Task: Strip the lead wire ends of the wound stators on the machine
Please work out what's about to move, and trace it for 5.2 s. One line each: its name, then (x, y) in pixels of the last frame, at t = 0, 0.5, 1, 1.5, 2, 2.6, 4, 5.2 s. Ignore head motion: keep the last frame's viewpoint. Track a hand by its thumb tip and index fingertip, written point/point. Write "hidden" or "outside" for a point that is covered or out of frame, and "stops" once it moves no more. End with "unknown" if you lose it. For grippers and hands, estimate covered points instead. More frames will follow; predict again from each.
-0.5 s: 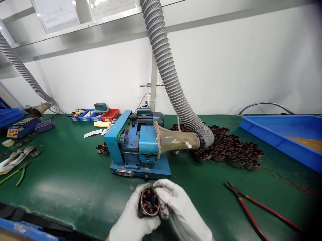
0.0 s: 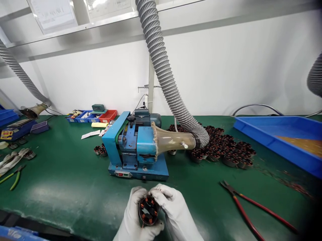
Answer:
copper-wound stator: (148, 210) (146, 187) (147, 163) (147, 163) (148, 173) (149, 165) (151, 164) (111, 195)
left hand: (153, 219)/(144, 193) (149, 191)/(146, 178) (150, 168)/(146, 160) (151, 166)/(147, 159) (151, 178)/(147, 169) (153, 168)/(148, 161) (146, 168)/(146, 161) (116, 202)/(113, 187)
right hand: (150, 192)/(152, 200) (148, 188)/(148, 178) (149, 161)/(145, 160) (150, 159)/(145, 160) (150, 172)/(145, 170) (152, 161)/(146, 162) (144, 166)/(145, 160) (139, 197)/(138, 192)

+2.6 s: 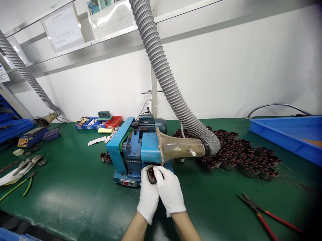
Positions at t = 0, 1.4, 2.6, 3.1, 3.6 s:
copper-wound stator: (152, 175) (155, 175) (115, 207) (65, 151) (65, 151)
left hand: (158, 178)/(153, 169) (152, 177)/(151, 170) (121, 214)/(118, 197) (102, 164)/(99, 155) (110, 205)/(114, 195)
right hand: (157, 171)/(151, 171) (149, 175)/(150, 169) (145, 210)/(144, 204) unknown

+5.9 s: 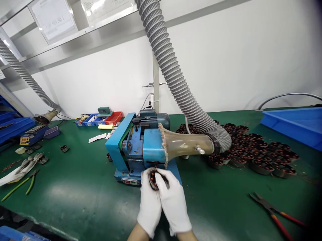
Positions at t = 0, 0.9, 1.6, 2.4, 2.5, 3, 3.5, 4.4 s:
copper-wound stator: (156, 179) (161, 209) (166, 232) (158, 190) (157, 184) (154, 177) (154, 177) (162, 225)
left hand: (158, 180)/(155, 172) (168, 214)/(157, 187) (174, 235)/(157, 194) (159, 190)/(154, 177) (160, 185)/(154, 174) (163, 181)/(155, 170) (161, 179)/(154, 169) (168, 230)/(160, 201)
right hand: (157, 175)/(154, 173) (173, 193)/(167, 184) (194, 193)/(183, 192) (158, 186)/(155, 178) (157, 178)/(153, 173) (159, 173)/(152, 170) (158, 171)/(152, 168) (161, 198)/(159, 201)

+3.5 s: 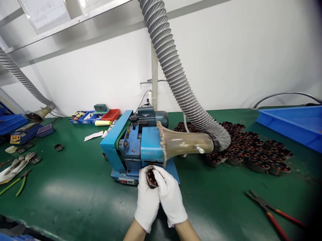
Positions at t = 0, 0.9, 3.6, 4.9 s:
copper-wound stator: (152, 178) (161, 230) (54, 152) (54, 152)
copper-wound stator: hidden hidden (116, 216) (160, 227)
left hand: (159, 179)/(152, 168) (166, 233)/(158, 203) (112, 229)/(118, 207) unknown
right hand: (156, 171)/(150, 167) (160, 201)/(157, 203) (126, 228)/(115, 214) (153, 210)/(154, 210)

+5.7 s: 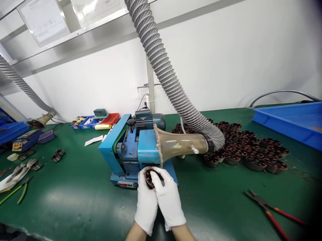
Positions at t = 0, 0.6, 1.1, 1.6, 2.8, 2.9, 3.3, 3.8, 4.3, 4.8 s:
copper-wound stator: (152, 178) (155, 211) (155, 228) (158, 230) (154, 203) (155, 212) (158, 221) (153, 195) (153, 178) (151, 211)
left hand: (155, 180)/(149, 170) (160, 221)/(151, 188) outside/(153, 209) (161, 232)/(154, 208) (157, 197)/(154, 183) unknown
right hand: (153, 171)/(150, 169) (161, 202)/(155, 195) (175, 193)/(181, 206) (173, 184)/(171, 182) (157, 190)/(152, 186) (159, 200)/(156, 200) (154, 199)/(152, 198) (150, 186)/(148, 182) (153, 172)/(148, 171) (154, 205)/(149, 194)

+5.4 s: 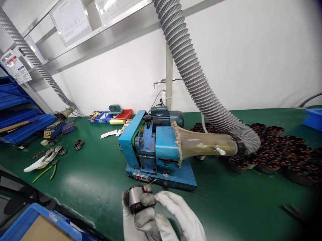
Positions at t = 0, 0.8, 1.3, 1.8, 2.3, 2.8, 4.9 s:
copper-wound stator: (137, 199) (105, 175) (81, 145) stops
copper-wound stator: hidden hidden (121, 149) (135, 206) (155, 222) (172, 223) (177, 209)
left hand: (126, 190)/(143, 188) (106, 182)/(101, 171) (123, 151)/(121, 146) (127, 216)/(132, 199) (165, 237)/(155, 204) (181, 227)/(168, 201) (187, 221)/(175, 194)

